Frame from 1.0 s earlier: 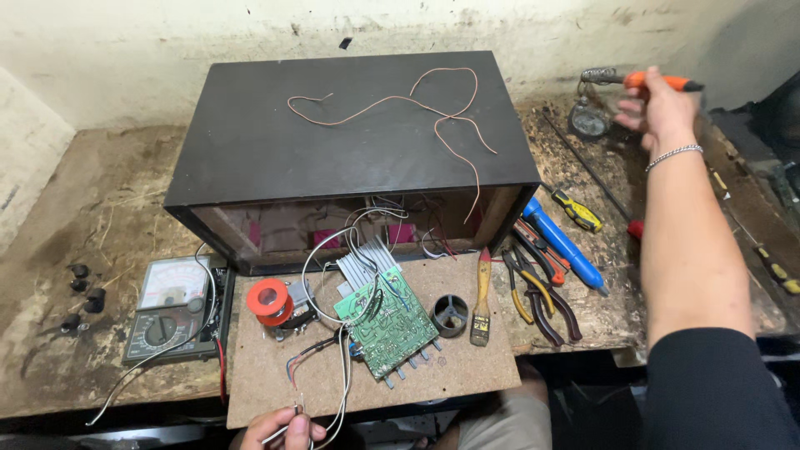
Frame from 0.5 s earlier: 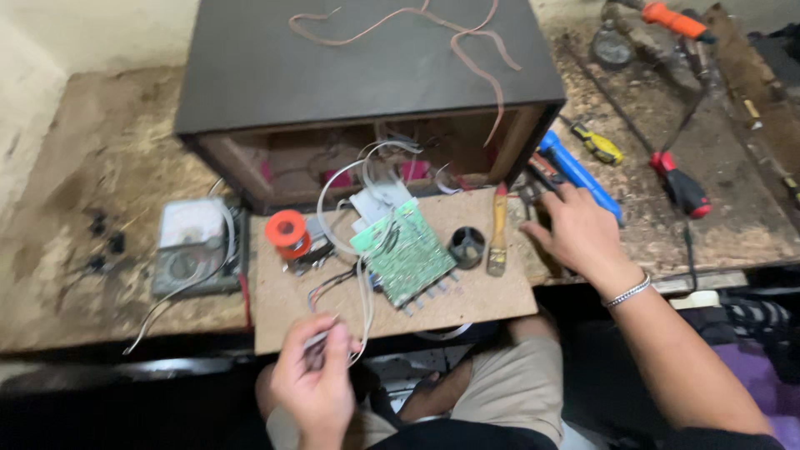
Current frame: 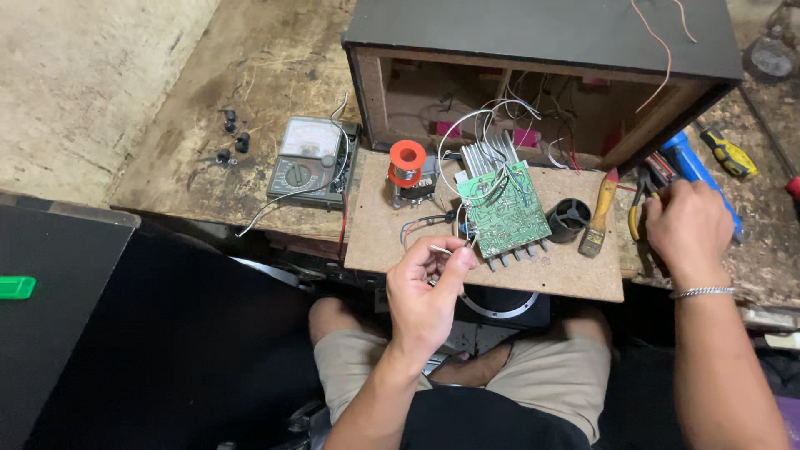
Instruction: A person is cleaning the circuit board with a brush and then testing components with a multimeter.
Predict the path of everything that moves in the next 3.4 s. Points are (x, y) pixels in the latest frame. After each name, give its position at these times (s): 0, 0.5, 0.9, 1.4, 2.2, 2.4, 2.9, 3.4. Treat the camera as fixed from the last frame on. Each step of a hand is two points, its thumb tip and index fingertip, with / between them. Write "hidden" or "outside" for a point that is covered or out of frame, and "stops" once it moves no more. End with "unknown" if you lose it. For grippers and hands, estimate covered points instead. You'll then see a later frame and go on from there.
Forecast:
yellow-handled cutting pliers: (642, 204) (666, 267) (528, 303) (512, 290) (507, 285) (506, 284) (505, 283) (568, 265)
bundled white wire: (446, 265) (456, 278) (459, 291) (455, 285) (460, 282) (458, 281) stops
left hand: (463, 252)/(464, 250) (483, 265)/(480, 261) (493, 276)/(492, 271) (483, 269)/(484, 266) stops
right hand: (655, 197)/(668, 200) (681, 265)/(660, 248) (516, 308)/(523, 301) (506, 304)/(502, 286) (506, 298)/(505, 290) (504, 299)/(501, 287) (503, 300)/(500, 289) (564, 266)/(546, 277)

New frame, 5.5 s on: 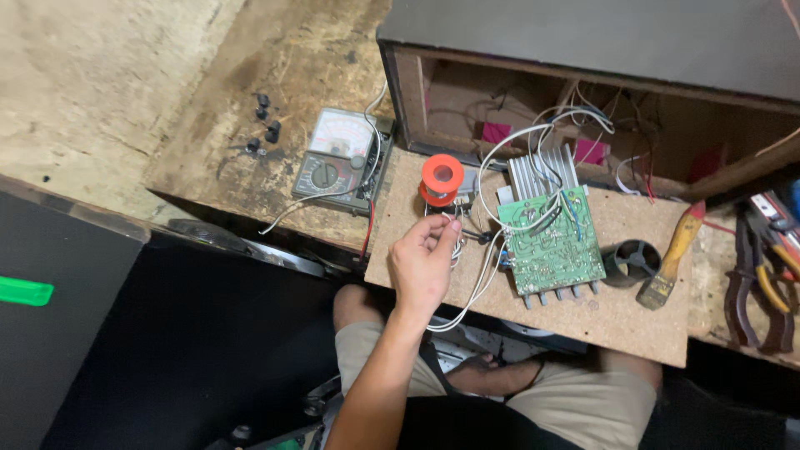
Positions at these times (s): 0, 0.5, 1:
orange-handled soldering iron: hidden (616, 358) (515, 304)

